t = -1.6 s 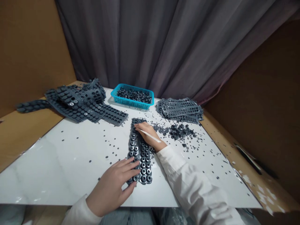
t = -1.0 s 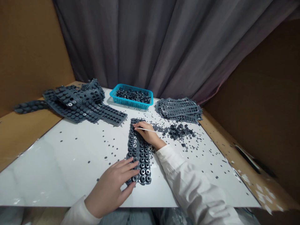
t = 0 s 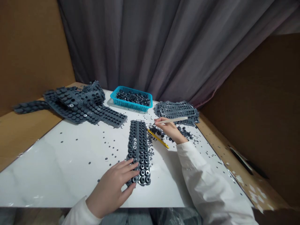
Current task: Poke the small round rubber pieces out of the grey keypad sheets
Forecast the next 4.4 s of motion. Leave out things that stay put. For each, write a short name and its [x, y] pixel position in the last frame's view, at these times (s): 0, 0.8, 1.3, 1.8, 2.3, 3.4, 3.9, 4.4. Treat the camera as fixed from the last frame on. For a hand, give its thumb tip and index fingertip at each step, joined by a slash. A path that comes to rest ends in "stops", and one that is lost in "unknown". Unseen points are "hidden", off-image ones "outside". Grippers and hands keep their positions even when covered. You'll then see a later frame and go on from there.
white stick tool: [172, 120] [144, 126] [147, 123] [143, 124] [145, 121] [142, 116] [167, 125] [154, 141]
left hand: [133, 183]/[141, 173] [132, 183]/[141, 172] [132, 183]/[141, 173] [132, 183]/[141, 173] [132, 183]/[141, 173] [133, 183]/[141, 173] [132, 183]/[141, 172] [125, 147]/[124, 138]
right hand: [155, 123]/[156, 125] [135, 127]/[136, 127] [138, 121]/[137, 122] [136, 123]/[135, 124] [138, 118]/[137, 120] [137, 115]/[135, 117] [158, 123]/[156, 124] [155, 135]/[156, 133]

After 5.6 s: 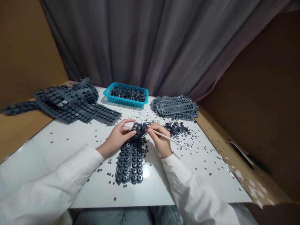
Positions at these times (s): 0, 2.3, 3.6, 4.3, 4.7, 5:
white stick tool: [171, 139] hidden [93, 143] [120, 88] [153, 83] [148, 92]
grey keypad sheet with rings: [132, 150] [199, 118] [51, 147] [41, 150] [28, 149] [28, 149]
grey keypad sheet with round buttons: [99, 112] [99, 112] [96, 113] [106, 98] [136, 101] [144, 123]
left hand: [137, 131]/[134, 122] [209, 135]/[211, 122] outside [34, 142]/[40, 134] [108, 129]/[107, 118] [129, 137]/[133, 123]

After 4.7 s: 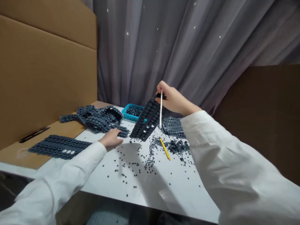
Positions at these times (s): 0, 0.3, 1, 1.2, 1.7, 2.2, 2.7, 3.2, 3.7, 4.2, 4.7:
white stick tool: [161, 109] [158, 114] [174, 166] [172, 171] [164, 183] [170, 166] [167, 175] [169, 165] [171, 163] [175, 158] [182, 159]
grey keypad sheet with round buttons: [148, 119] [155, 136] [143, 150] [144, 149] [143, 150] [143, 150] [143, 150] [143, 150] [143, 150] [145, 149] [146, 146]
left hand: [125, 138]/[125, 130] [143, 143]/[146, 135] [140, 166]/[139, 150] [149, 205]/[153, 178] [138, 199]/[153, 180] [138, 198]/[153, 179] [138, 198]/[152, 180] [140, 198]/[152, 180] [145, 201]/[153, 179] [142, 164]/[140, 167] [147, 162]/[144, 164]
right hand: [157, 100]/[160, 94] [157, 106]/[156, 102] [156, 161]/[153, 161] [156, 168]/[153, 168] [153, 172]/[148, 171] [155, 165]/[152, 164] [154, 161]/[151, 161] [154, 162]/[151, 161] [159, 151]/[156, 150] [163, 151]/[161, 150] [166, 149]/[164, 150]

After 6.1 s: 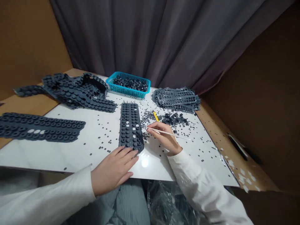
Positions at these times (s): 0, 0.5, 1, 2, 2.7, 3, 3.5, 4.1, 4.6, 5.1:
white stick tool: [166, 133] [169, 132] [166, 135] [159, 147] [158, 125] [156, 125] [154, 130] [156, 122] [153, 124] [153, 122]
grey keypad sheet with round buttons: [131, 128] [128, 121] [130, 128] stops
left hand: [133, 171]/[138, 159] [122, 152]/[131, 148] [136, 179]/[144, 165] [135, 174]/[145, 163] [134, 173]/[145, 163] stops
right hand: [148, 130]/[148, 129] [150, 127]/[150, 127] [146, 131]/[147, 132] [141, 137]/[139, 138] [144, 121]/[145, 122] [140, 123]/[141, 124] [140, 123]/[139, 124] [140, 121]/[141, 122] [139, 121]/[140, 122] [141, 115]/[140, 117]

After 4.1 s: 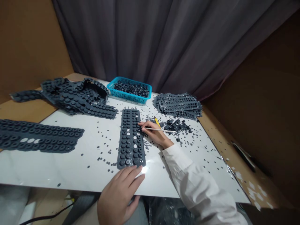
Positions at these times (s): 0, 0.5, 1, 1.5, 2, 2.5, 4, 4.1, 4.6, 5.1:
white stick tool: [158, 130] [156, 132] [155, 130] [158, 126] [157, 128] [154, 131] [155, 124] stops
right hand: [142, 129]/[143, 129] [141, 129]/[142, 130] [143, 122]/[142, 124] [141, 125]/[142, 126] [141, 126]/[141, 127] [140, 123]/[139, 124] [154, 161]/[143, 152] [154, 161]/[143, 153] [154, 162]/[148, 149] [143, 118]/[142, 117]

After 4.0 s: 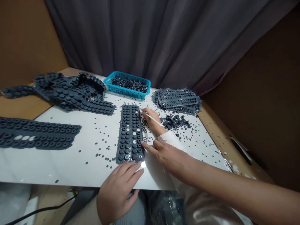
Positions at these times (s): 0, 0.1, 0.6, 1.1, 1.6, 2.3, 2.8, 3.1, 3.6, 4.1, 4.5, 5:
right hand: [153, 156]/[142, 148] [153, 156]/[142, 148] [153, 157]/[146, 145] [142, 114]/[141, 113] [143, 114]/[142, 114] [154, 155]/[143, 145] [156, 157]/[147, 147] [156, 157]/[148, 149] [143, 114]/[142, 115] stops

